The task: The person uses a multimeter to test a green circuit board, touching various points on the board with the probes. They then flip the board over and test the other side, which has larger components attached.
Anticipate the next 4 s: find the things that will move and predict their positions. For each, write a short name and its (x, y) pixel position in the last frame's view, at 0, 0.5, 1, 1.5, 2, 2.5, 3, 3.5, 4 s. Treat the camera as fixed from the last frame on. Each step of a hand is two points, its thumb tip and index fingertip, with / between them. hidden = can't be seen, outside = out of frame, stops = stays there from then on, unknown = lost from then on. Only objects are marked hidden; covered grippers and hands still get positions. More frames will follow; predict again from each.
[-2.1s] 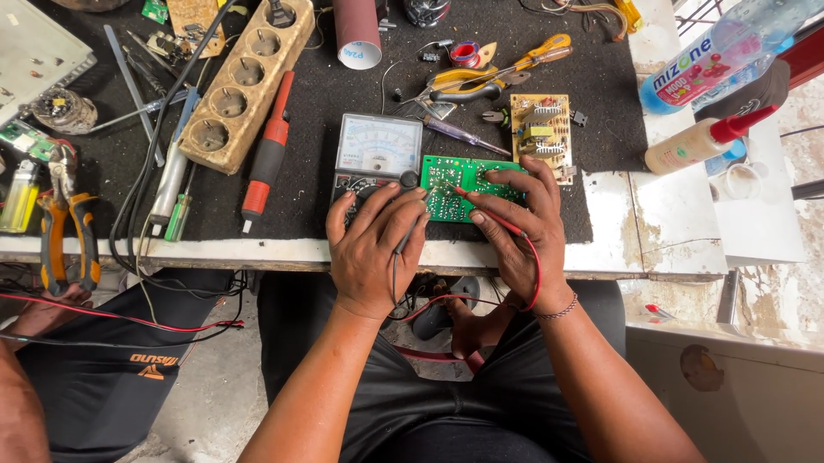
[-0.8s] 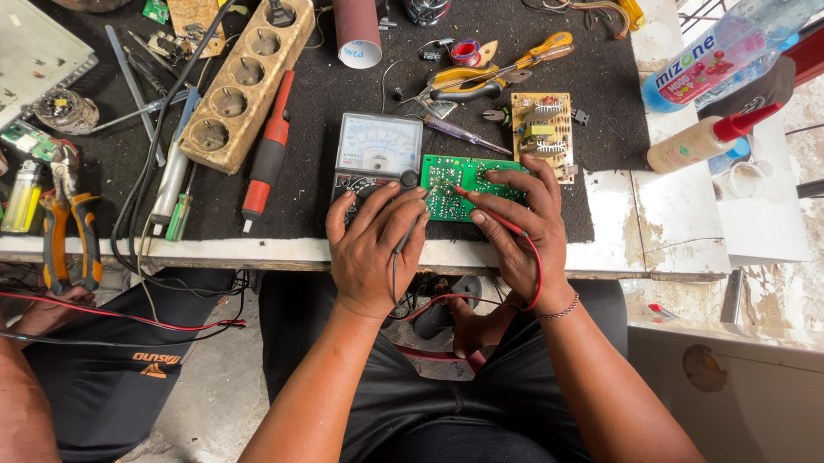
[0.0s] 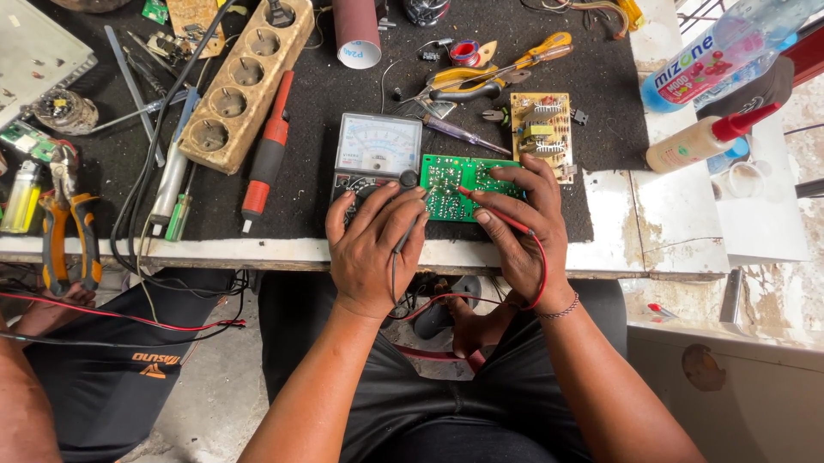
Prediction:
red multimeter probe: (497, 211) (492, 212) (491, 211) (490, 211) (490, 213) (490, 212) (523, 199) (527, 180) (522, 184)
right hand: (480, 210)/(477, 192) (477, 210)/(474, 192) (475, 211)/(473, 193) (475, 211)/(473, 192) (475, 212)/(472, 194) (474, 212)/(472, 193) (515, 201)/(518, 169) (490, 193)/(521, 149) (476, 196)/(515, 150)

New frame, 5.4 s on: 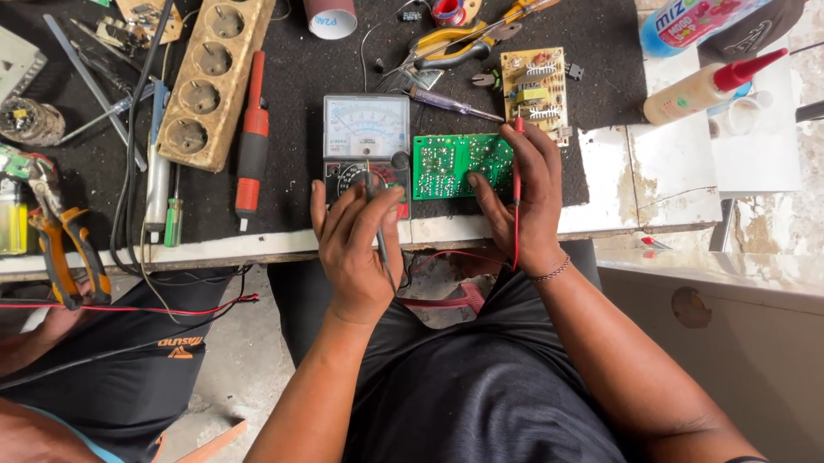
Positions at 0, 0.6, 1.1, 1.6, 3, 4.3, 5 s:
green circuit board with tan component side: (465, 166) (465, 166) (466, 166) (474, 166) (443, 178) (462, 163) (454, 164)
red multimeter probe: (518, 162) (517, 162) (519, 163) (532, 161) (514, 181) (523, 179) (503, 185)
black multimeter probe: (377, 216) (371, 204) (396, 190) (407, 162) (381, 196) (387, 191) (384, 197)
left hand: (398, 211)/(400, 187) (408, 200)/(391, 174) (416, 183)/(416, 158) (433, 159)/(430, 140) (404, 193)/(406, 178) (408, 190)/(407, 169) (399, 189)/(398, 151)
right hand: (476, 173)/(507, 127) (476, 174)/(507, 127) (478, 174)/(508, 126) (488, 175)/(521, 126) (478, 204)/(487, 166) (482, 192)/(500, 167) (477, 193)/(483, 172)

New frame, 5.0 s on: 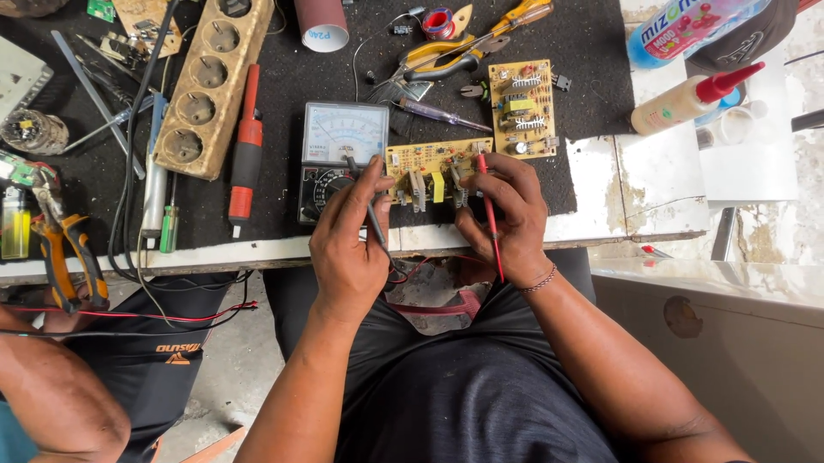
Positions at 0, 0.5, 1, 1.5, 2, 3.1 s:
black multimeter probe: (368, 206) (363, 220) (366, 211) (362, 205) (351, 202) (365, 198)
left hand: (384, 199)/(381, 162) (377, 206)/(371, 169) (382, 202)/(374, 174) (381, 191)/(374, 167) (368, 193)/(364, 173) (384, 186)/(381, 169)

